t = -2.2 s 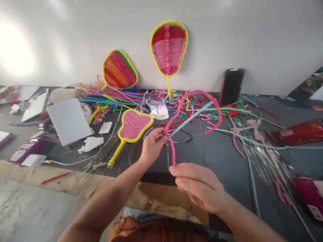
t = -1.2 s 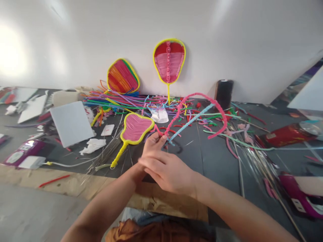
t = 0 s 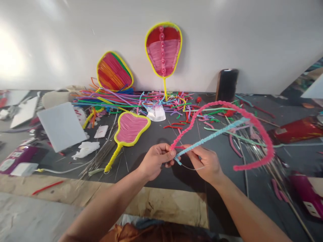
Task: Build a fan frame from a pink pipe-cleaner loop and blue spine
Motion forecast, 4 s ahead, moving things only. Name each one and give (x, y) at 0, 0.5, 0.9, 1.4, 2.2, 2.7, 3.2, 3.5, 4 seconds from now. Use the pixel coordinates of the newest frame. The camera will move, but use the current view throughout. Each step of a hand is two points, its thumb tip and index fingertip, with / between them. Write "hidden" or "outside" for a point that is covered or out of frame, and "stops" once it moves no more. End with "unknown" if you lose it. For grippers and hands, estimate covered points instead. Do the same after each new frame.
pink pipe-cleaner fan frame with blue spine: (217, 136) (209, 131) (189, 121) (190, 123) (187, 124) (190, 120) (171, 126) (162, 124) (165, 119)
left hand: (179, 152)/(171, 155) (174, 146)/(173, 148) (162, 136)/(162, 137) (163, 139)/(164, 138) (162, 140)/(163, 138) (161, 136)/(160, 139) (166, 140)/(162, 140) (162, 136)/(158, 137) (159, 136)/(156, 140)
right hand: (188, 151)/(182, 152) (187, 151)/(181, 153) (183, 152)/(182, 145) (171, 139)/(169, 138) (164, 150)/(166, 151) (168, 155)/(166, 153) (182, 149)/(179, 151) (177, 159)/(174, 160) (176, 154)/(176, 158)

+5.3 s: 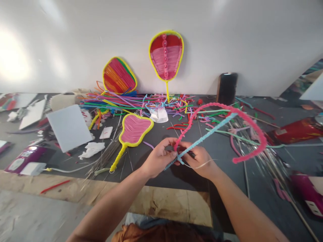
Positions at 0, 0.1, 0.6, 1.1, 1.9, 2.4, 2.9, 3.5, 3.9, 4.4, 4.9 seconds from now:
pink pipe-cleaner fan frame with blue spine: (212, 133) (210, 138) (211, 134) (213, 136) (190, 120) (210, 134) (202, 125) (197, 123) (196, 120) (166, 122) (162, 121)
left hand: (181, 153)/(180, 144) (181, 155)/(182, 144) (180, 151)/(177, 143) (181, 152)/(177, 154) (168, 143)/(169, 145) (177, 153)/(182, 153) (176, 145)/(175, 145) (176, 146)/(175, 145) (177, 149)/(174, 145) (173, 143)/(171, 142) (172, 142)/(171, 140)
right hand: (181, 152)/(175, 146) (182, 151)/(176, 147) (180, 156)/(176, 154) (183, 149)/(179, 153) (187, 149)/(181, 146) (191, 146)/(182, 136) (186, 148)/(177, 140) (186, 148)/(180, 140) (176, 163)/(165, 156) (175, 161)/(169, 161) (183, 153)/(174, 153)

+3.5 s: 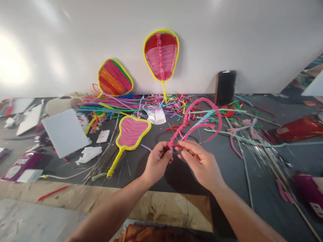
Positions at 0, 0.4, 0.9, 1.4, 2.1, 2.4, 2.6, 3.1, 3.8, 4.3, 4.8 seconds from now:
pink pipe-cleaner fan frame with blue spine: (194, 125) (193, 122) (162, 125) (158, 124) (144, 126) (142, 126) (141, 126) (143, 126) (156, 126) (170, 133) (174, 130)
left hand: (173, 150)/(172, 148) (174, 153)/(172, 148) (170, 146)/(168, 146) (168, 145)/(168, 144) (164, 143)/(161, 142) (159, 139)/(155, 139) (159, 140)/(155, 139) (165, 144)/(160, 144) (168, 149)/(167, 146) (181, 164)/(177, 165) (172, 162)/(173, 159)
right hand: (183, 152)/(177, 143) (173, 167)/(162, 161) (172, 165)/(166, 166) (180, 157)/(170, 158) (179, 158)/(173, 157) (183, 157)/(180, 160) (182, 155)/(170, 166) (177, 161)/(165, 167) (180, 150)/(180, 154) (181, 147)/(179, 146) (184, 153)/(177, 148)

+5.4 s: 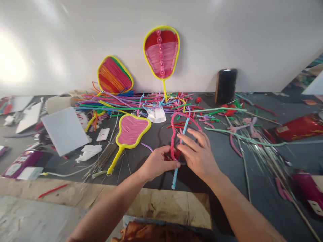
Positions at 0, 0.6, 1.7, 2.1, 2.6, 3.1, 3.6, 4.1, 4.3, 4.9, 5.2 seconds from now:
pink pipe-cleaner fan frame with blue spine: (184, 136) (203, 133) (174, 117) (179, 117) (189, 119) (222, 152) (165, 114) (167, 115) (175, 117) (162, 119) (179, 123)
left hand: (181, 165)/(177, 157) (181, 157)/(175, 153) (172, 151)/(171, 146) (174, 153)/(173, 148) (172, 148)/(169, 146) (173, 156)/(177, 153) (169, 144)/(163, 141) (171, 146)/(165, 144) (174, 149)/(167, 147) (167, 145)/(165, 144) (173, 153)/(171, 148)
right hand: (182, 147)/(177, 148) (187, 146)/(180, 149) (179, 149)/(175, 147) (182, 147)/(179, 149) (189, 146)/(183, 142) (184, 153)/(174, 140) (172, 165)/(161, 157) (184, 147)/(184, 143) (183, 149)/(179, 147) (183, 146)/(178, 144) (184, 144)/(180, 144)

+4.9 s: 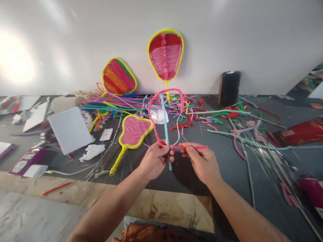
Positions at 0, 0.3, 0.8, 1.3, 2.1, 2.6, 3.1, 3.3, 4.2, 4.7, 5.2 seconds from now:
pink pipe-cleaner fan frame with blue spine: (166, 120) (182, 124) (170, 116) (218, 157) (176, 117) (160, 116) (176, 123) (190, 131) (209, 140) (202, 131) (164, 118)
left hand: (171, 146)/(168, 145) (176, 154)/(174, 149) (175, 149)/(168, 147) (170, 158)/(176, 155) (173, 149)/(168, 148) (170, 144)/(163, 143) (174, 154)/(172, 147) (180, 165)/(179, 156) (172, 156)/(177, 151) (172, 153)/(174, 150) (172, 146)/(166, 142)
right hand: (186, 148)/(181, 146) (188, 145)/(183, 145) (191, 142)/(185, 144) (183, 157)/(175, 148) (182, 156)/(175, 152) (179, 158)/(174, 155) (185, 146)/(183, 150) (184, 148)/(183, 152) (184, 154)/(178, 145) (181, 153)/(176, 154) (186, 147)/(183, 147)

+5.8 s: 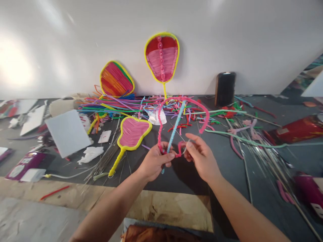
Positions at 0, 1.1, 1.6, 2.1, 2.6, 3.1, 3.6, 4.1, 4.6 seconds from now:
pink pipe-cleaner fan frame with blue spine: (178, 124) (174, 118) (168, 121) (184, 129) (185, 124) (222, 166) (171, 117) (163, 119) (171, 123)
left hand: (177, 153)/(171, 149) (168, 147)/(166, 146) (172, 150)/(167, 145) (179, 158)/(174, 152) (166, 150)/(167, 145) (174, 162)/(185, 158) (170, 147)/(166, 144) (170, 146)/(164, 143) (175, 154)/(170, 147)
right hand: (187, 142)/(186, 137) (181, 153)/(177, 152) (185, 145)/(183, 147) (182, 148)/(179, 147) (184, 146)/(180, 145) (178, 153)/(175, 146) (183, 148)/(180, 146) (183, 148)/(184, 150) (183, 147)/(183, 151)

